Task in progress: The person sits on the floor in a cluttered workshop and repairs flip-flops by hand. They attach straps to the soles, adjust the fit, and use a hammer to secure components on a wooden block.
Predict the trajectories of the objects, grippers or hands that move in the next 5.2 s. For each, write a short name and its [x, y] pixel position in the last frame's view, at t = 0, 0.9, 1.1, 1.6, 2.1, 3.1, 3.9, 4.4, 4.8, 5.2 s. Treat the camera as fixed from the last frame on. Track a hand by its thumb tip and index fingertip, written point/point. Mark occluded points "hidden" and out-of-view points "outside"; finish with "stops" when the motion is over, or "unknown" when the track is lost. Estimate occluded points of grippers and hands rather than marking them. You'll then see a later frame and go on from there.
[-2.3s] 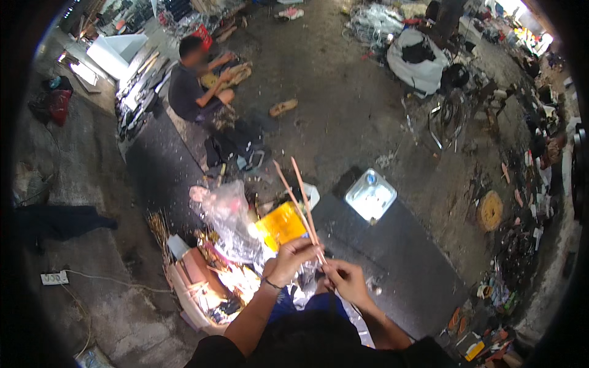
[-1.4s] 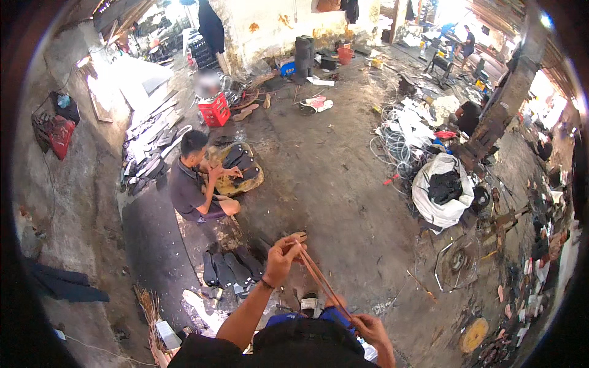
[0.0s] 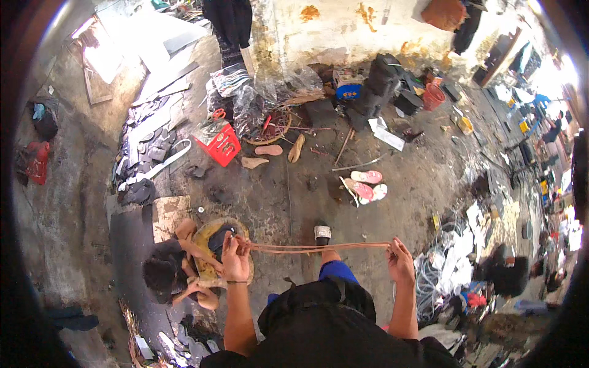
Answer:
pair of long pink straps: [318, 247] [270, 158] [251, 160] hidden hidden [321, 318] outside hidden hidden hidden
left hand: [232, 239]/[229, 232] [195, 175]/[198, 171] [187, 169]/[189, 167] [338, 181]/[341, 187] [306, 139]/[303, 142] [389, 359]/[386, 361] outside outside outside outside
right hand: [395, 244]/[391, 240] [328, 136]/[328, 137] [308, 121]/[312, 120] [277, 105]/[281, 108] [305, 124]/[305, 127] [262, 280]/[266, 277] outside outside outside outside

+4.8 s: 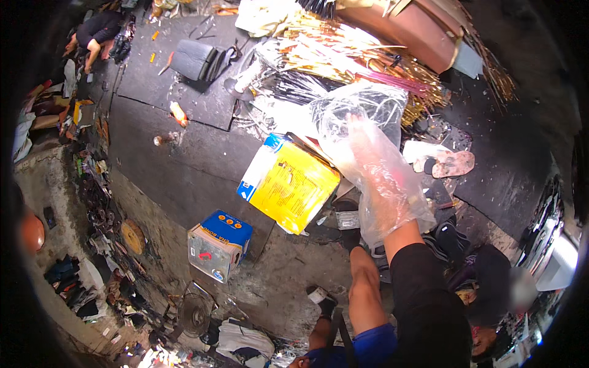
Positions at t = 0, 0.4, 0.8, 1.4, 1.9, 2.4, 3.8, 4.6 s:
pair of long pink straps: hidden hidden hidden [289, 339] outside hidden hidden [138, 332]
bunch of black glitter straps: hidden hidden hidden [373, 356] outside [383, 306] [341, 266] [127, 256]
left hand: [307, 360]/[305, 361] [310, 363]/[309, 360] [316, 341]/[315, 331] [272, 346]/[275, 338] outside [256, 360]/[263, 358] [218, 364]/[229, 362] [135, 341]/[138, 342]
right hand: [354, 138]/[353, 130] [375, 148]/[372, 135] [386, 190]/[387, 189] [390, 342]/[364, 337] outside [379, 285]/[382, 297] [313, 265]/[326, 255] [128, 265]/[129, 256]

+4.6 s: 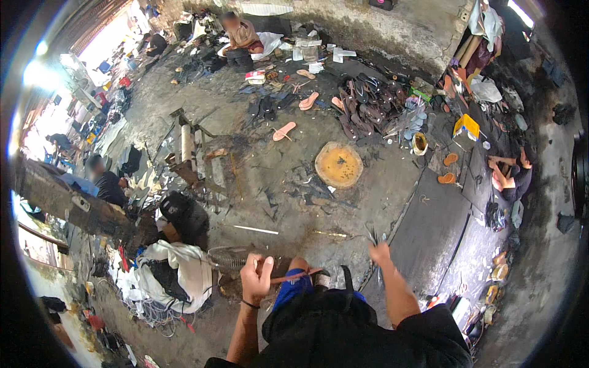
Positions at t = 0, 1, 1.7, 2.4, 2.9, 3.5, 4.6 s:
pair of long pink straps: [294, 276] hidden hidden [292, 43] [299, 89] stops
bunch of black glitter straps: [376, 247] [355, 99] [333, 49] [294, 52] [277, 94] stops
black flip-flop sole: hidden [280, 95] [280, 95] [280, 95] [280, 95] [283, 97] [312, 60]
black glitter strap: hidden hidden hidden hidden hidden [275, 95] [312, 70]
left hand: [267, 259]/[264, 264] [259, 119]/[260, 131] [264, 84]/[271, 91] [282, 54]/[285, 56] [292, 104]/[293, 102] [280, 107]/[281, 112] [313, 72]/[312, 74]
right hand: [367, 244]/[376, 250] [350, 107]/[358, 112] [331, 54]/[337, 56] [298, 56]/[300, 56] [283, 95]/[279, 95] [274, 95]/[273, 96] [311, 69]/[309, 71]

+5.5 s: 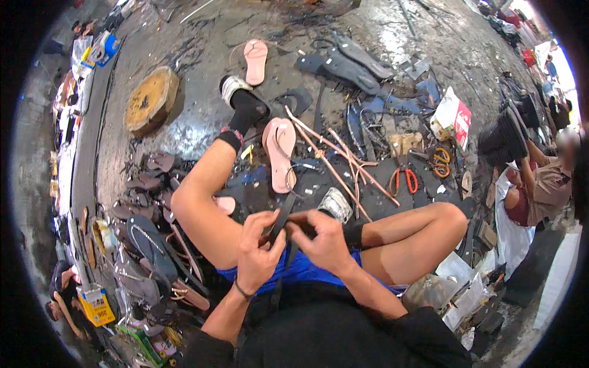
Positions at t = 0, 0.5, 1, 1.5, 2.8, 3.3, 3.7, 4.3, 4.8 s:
black flip-flop sole: [282, 219] [280, 217] [281, 218] [286, 215] [298, 215] [256, 172] [261, 169] [266, 178] [270, 174]
black glitter strap: [287, 218] [285, 227] [291, 223] hidden [290, 188] [254, 140] [261, 133] [266, 145] [271, 140]
left hand: [279, 231]/[276, 212] [280, 231]/[278, 213] [281, 230]/[280, 208] [281, 233]/[284, 211] [248, 225]/[250, 217] [278, 203]/[274, 192] [286, 211]/[276, 193] [286, 220]/[278, 201] [288, 220]/[280, 200]
right hand: [290, 229]/[292, 219] [287, 224]/[291, 218] [296, 229]/[297, 221] [295, 231]/[293, 220] [308, 190]/[310, 181] [307, 178]/[310, 172] [299, 192]/[302, 186] [295, 210]/[300, 202] [298, 210]/[302, 204]

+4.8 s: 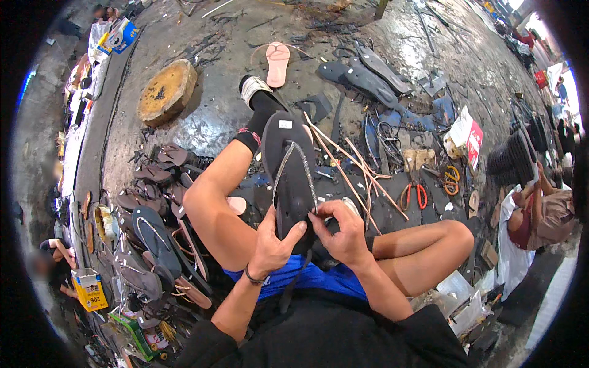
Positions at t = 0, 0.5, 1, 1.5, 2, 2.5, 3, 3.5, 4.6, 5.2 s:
black flip-flop sole: [290, 179] [292, 191] [299, 233] [274, 254] [276, 258] [280, 250] [293, 259] [322, 228] [280, 202] hidden
black glitter strap: [294, 145] [295, 161] [328, 237] [300, 279] [294, 288] [297, 285] [311, 288] [333, 183] [267, 157] hidden
left hand: [304, 227]/[297, 206] [306, 234]/[299, 215] [275, 256]/[274, 226] [262, 247]/[259, 236] [281, 267]/[277, 256] [285, 264]/[281, 249] [291, 265]/[288, 244] [311, 272]/[302, 247] [277, 212]/[277, 192] [100, 256]/[90, 259]
right hand: [315, 218]/[319, 212] [315, 224]/[319, 219] [357, 206]/[354, 195] [311, 241]/[309, 231] [294, 262]/[294, 255] [291, 256]/[293, 248] [304, 257]/[305, 244] [328, 187]/[336, 176] [305, 223]/[296, 224] [351, 101]/[357, 87]

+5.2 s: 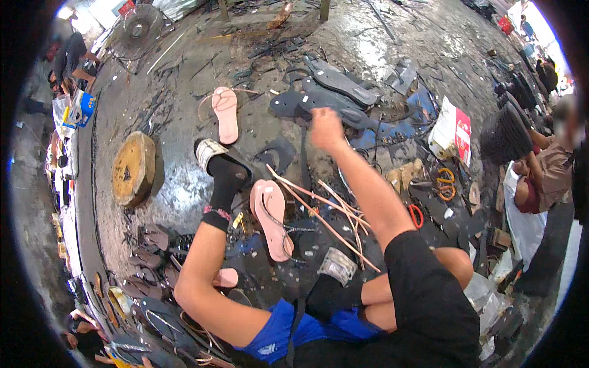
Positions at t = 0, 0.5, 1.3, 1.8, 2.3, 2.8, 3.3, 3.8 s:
black flip-flop sole: [341, 109] [328, 94] [308, 202] [313, 204] [277, 278] [282, 310] [289, 310] [301, 310]
black flip-flop sole: [289, 105] [289, 105] [270, 185] stops
black glitter strap: hidden hidden [358, 168] [368, 164] [303, 300] [295, 314] [297, 314] hidden
left hand: [129, 355]/[122, 357] [289, 157]/[278, 154] [287, 212]/[269, 201] [309, 191]/[283, 175] [267, 277]/[250, 261] [286, 323]/[275, 313] [290, 323]/[283, 311] [299, 326]/[293, 313]
right hand: [308, 133]/[310, 114] [334, 111]/[348, 91] [364, 160]/[365, 159] [375, 160]/[371, 150] [309, 282]/[305, 269] [291, 315]/[293, 307] [301, 319]/[303, 310] [306, 320]/[306, 313]

